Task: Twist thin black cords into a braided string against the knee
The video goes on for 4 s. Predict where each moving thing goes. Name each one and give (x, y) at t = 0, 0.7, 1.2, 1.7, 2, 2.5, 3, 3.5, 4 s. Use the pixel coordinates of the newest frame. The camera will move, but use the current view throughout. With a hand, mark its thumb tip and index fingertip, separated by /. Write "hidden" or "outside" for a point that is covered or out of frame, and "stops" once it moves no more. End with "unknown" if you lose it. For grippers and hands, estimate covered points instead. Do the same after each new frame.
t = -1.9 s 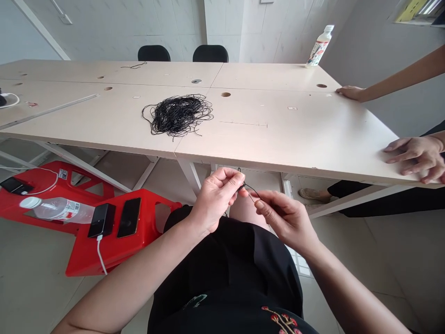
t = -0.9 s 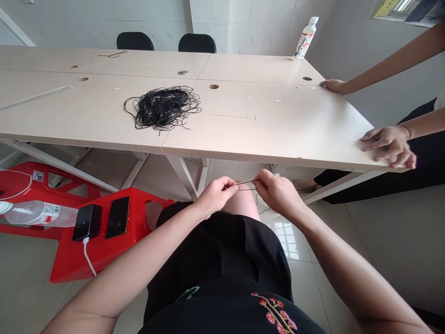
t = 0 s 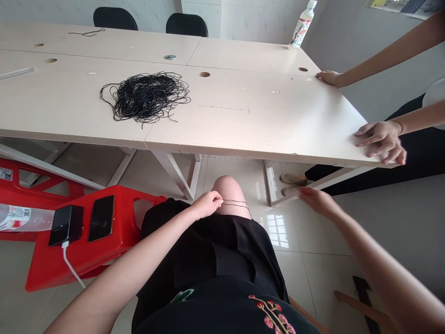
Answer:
thin black cord strands: (240, 205) (230, 227) (231, 221) (233, 208) (234, 206) (239, 203) (219, 208) (215, 191) (214, 186)
left hand: (223, 201)/(222, 205) (221, 231)/(220, 234) (221, 218)/(220, 222) (219, 203)/(218, 207) (225, 196)/(224, 199) (213, 201)/(212, 204) (211, 208)/(208, 211) (207, 193)/(205, 195) (206, 186)/(204, 188)

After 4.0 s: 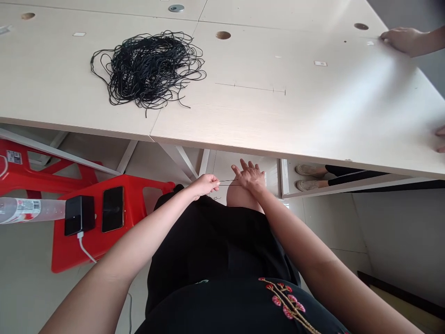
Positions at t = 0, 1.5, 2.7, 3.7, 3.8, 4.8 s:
thin black cord strands: (229, 183) (254, 223) (247, 224) (247, 214) (248, 213) (254, 207)
left hand: (221, 183)/(218, 185) (239, 223)/(238, 227) (233, 217)/(232, 220) (244, 212)/(242, 214) (243, 209)/(243, 212) (249, 207)/(249, 206)
right hand: (234, 166)/(242, 159) (266, 212)/(273, 230) (248, 233)/(261, 206) (250, 214)/(247, 211) (251, 212)/(249, 212) (259, 210)/(256, 212)

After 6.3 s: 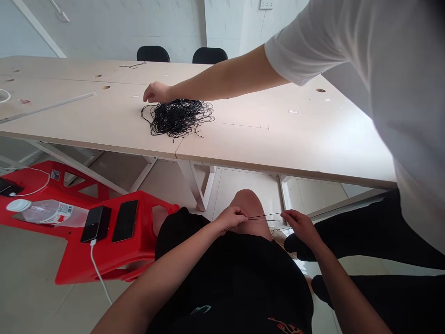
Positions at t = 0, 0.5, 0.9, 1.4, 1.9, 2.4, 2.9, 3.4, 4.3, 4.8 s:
thin black cord strands: (266, 217) (265, 217) (271, 213) (280, 218) (259, 217) (254, 218) (263, 218) (260, 219) (276, 228) (304, 269)
left hand: (248, 220)/(247, 219) (242, 219)/(240, 219) (238, 212)/(236, 213) (241, 215)/(238, 216) (245, 220)/(245, 223) (252, 221)/(251, 223) (252, 221)/(250, 223) (253, 222)/(252, 224) (264, 230)/(262, 232) (289, 264)/(286, 267)
right hand: (282, 214)/(281, 218) (287, 214)/(287, 217) (302, 212)/(302, 215) (324, 221)/(324, 221) (266, 233)/(263, 235) (259, 225)/(253, 215) (280, 219)/(272, 210) (270, 218)/(262, 217) unknown

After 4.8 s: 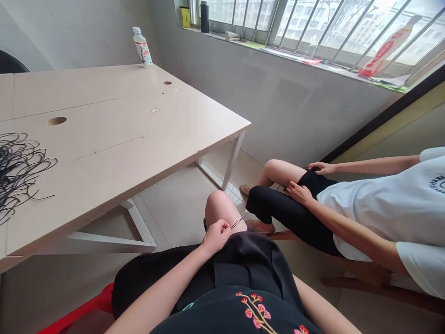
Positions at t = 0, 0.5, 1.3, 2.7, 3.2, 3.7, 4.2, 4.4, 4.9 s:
thin black cord strands: (236, 223) (231, 218) (227, 222) (217, 232) (218, 232) (214, 228) (214, 222) stops
left hand: (229, 229)/(229, 233) (222, 227)/(225, 228) (219, 231)/(221, 234) (215, 234)/(216, 237) (215, 234)/(215, 237) (213, 230)/(213, 233) (211, 224)/(212, 228) (210, 227)/(210, 229) (210, 229)/(210, 230)

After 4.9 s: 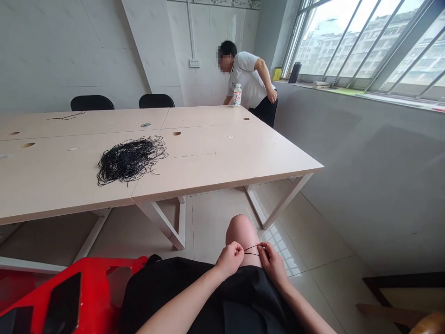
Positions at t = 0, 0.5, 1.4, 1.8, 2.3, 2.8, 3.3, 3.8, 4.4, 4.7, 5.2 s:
thin black cord strands: (252, 250) (251, 251) (251, 249) (252, 249) (249, 248) (238, 257) (228, 260) (239, 261) (251, 239) (257, 243) (251, 242)
left hand: (242, 253)/(242, 255) (242, 255)/(242, 256) (243, 251)/(242, 254) (242, 250)/(242, 254) (240, 249)/(240, 254) (224, 259)/(227, 262) (215, 266)/(218, 271) (228, 264)/(231, 267) (239, 242)/(237, 245) (241, 246)/(239, 248) (246, 246)/(243, 248)
right hand: (259, 247)/(258, 248) (258, 248)/(258, 250) (259, 246)/(258, 248) (259, 245)/(257, 248) (258, 246)/(255, 248) (248, 257)/(247, 259) (239, 259)/(236, 260) (250, 258)/(249, 260) (264, 232)/(268, 234) (277, 240)/(281, 240) (253, 244)/(253, 236)

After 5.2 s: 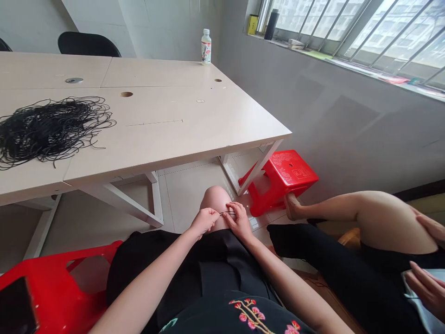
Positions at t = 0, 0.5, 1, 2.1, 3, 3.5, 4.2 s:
thin black cord strands: (223, 212) (224, 214) (223, 214) (210, 234) (215, 231) (212, 234) (210, 224)
left hand: (219, 216)/(216, 219) (221, 216)/(219, 219) (219, 217)/(218, 220) (211, 239)/(212, 239) (213, 235)/(215, 235) (210, 237)/(213, 235) (210, 224)/(211, 228)
right hand: (225, 214)/(226, 206) (228, 215)/(226, 200) (226, 216)/(224, 200) (211, 235)/(213, 230) (218, 227)/(216, 222) (214, 236)/(214, 231) (213, 225)/(211, 226)

